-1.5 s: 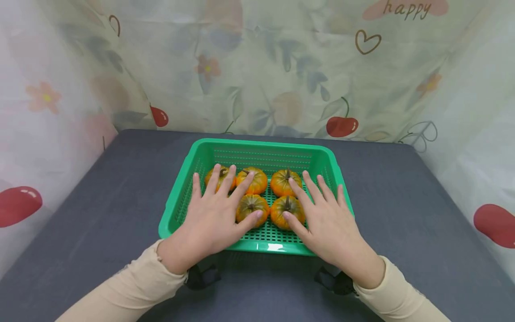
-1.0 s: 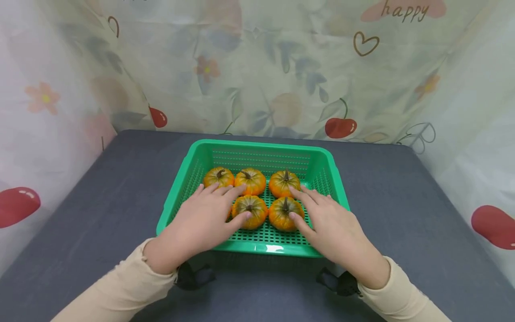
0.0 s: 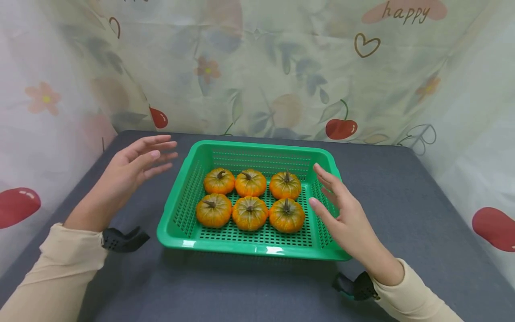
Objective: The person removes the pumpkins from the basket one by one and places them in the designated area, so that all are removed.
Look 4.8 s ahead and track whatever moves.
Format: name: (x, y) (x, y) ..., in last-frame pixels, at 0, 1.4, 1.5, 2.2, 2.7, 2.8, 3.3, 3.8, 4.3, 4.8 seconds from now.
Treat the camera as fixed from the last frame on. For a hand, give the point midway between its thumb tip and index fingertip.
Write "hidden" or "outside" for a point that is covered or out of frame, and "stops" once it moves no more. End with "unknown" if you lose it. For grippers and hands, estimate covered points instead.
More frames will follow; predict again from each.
small orange pumpkin: (286, 216) (286, 216) (286, 216) (286, 220) (285, 224) (285, 225) (284, 227) (284, 227) (286, 213) (302, 187)
left hand: (172, 147) (190, 166) stops
right hand: (310, 182) (283, 200) (282, 202) (281, 211) (278, 217) (278, 218) (277, 219) (276, 218) (279, 204) (296, 178)

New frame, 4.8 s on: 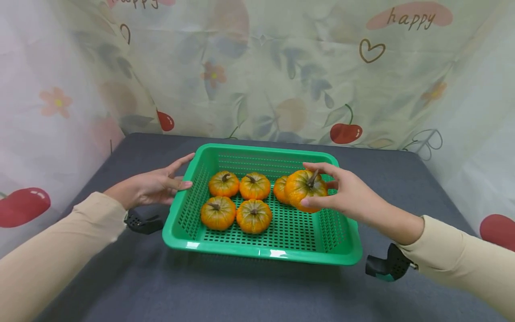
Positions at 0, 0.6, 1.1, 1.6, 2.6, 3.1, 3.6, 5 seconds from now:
small orange pumpkin: (306, 191) (344, 168) (368, 165) (372, 181) (364, 194) stops
right hand: (300, 182) (340, 158) (366, 157) (367, 172) (357, 184) unknown

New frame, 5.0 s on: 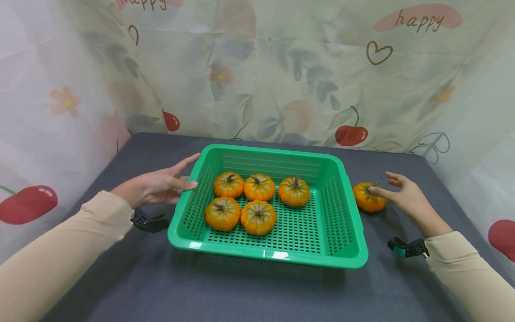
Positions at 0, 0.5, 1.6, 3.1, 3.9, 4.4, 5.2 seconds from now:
small orange pumpkin: (259, 218) (259, 218) (259, 218) (259, 218) (258, 222) (267, 219) (291, 191)
right hand: (373, 178) (383, 163) (335, 136) (260, 211) (256, 219) (264, 215) (288, 189)

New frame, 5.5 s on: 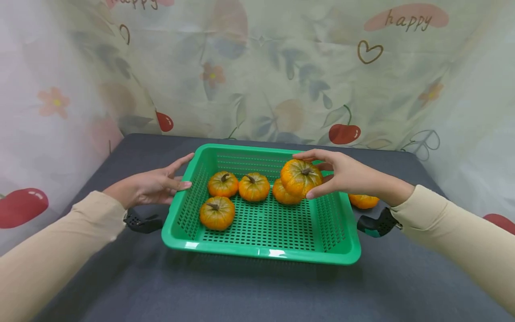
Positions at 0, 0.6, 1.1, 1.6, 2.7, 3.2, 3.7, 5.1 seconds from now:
small orange pumpkin: (301, 178) (343, 168) (376, 170) (392, 180) (397, 196) (395, 200) stops
right hand: (298, 176) (339, 165) (371, 166) (388, 174) (390, 188) (387, 192) (386, 192) (391, 187)

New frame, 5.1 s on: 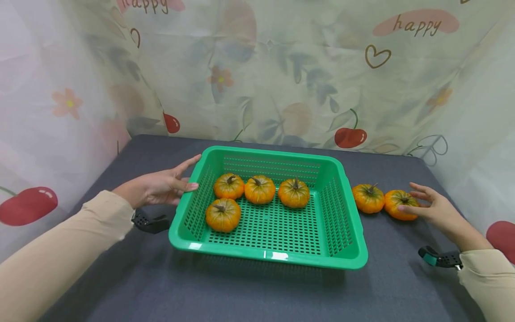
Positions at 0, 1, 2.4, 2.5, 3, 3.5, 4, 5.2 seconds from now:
small orange pumpkin: (223, 216) (223, 216) (223, 216) (223, 216) (223, 216) (222, 218) (221, 219) (249, 185)
right hand: (399, 192) (382, 151) (250, 189) (246, 192) (235, 205) (228, 210) (222, 215) (249, 182)

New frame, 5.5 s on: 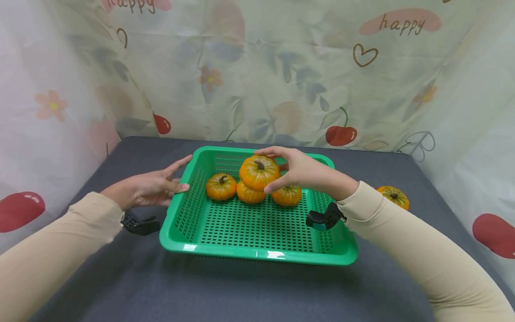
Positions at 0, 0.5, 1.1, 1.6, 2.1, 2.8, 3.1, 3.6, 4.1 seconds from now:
small orange pumpkin: (260, 173) (293, 167) (336, 168) (377, 170) (405, 178) (424, 185) (427, 189) (424, 201) (421, 202)
right hand: (258, 172) (291, 166) (333, 164) (372, 166) (397, 172) (415, 177) (419, 182) (419, 193) (417, 195)

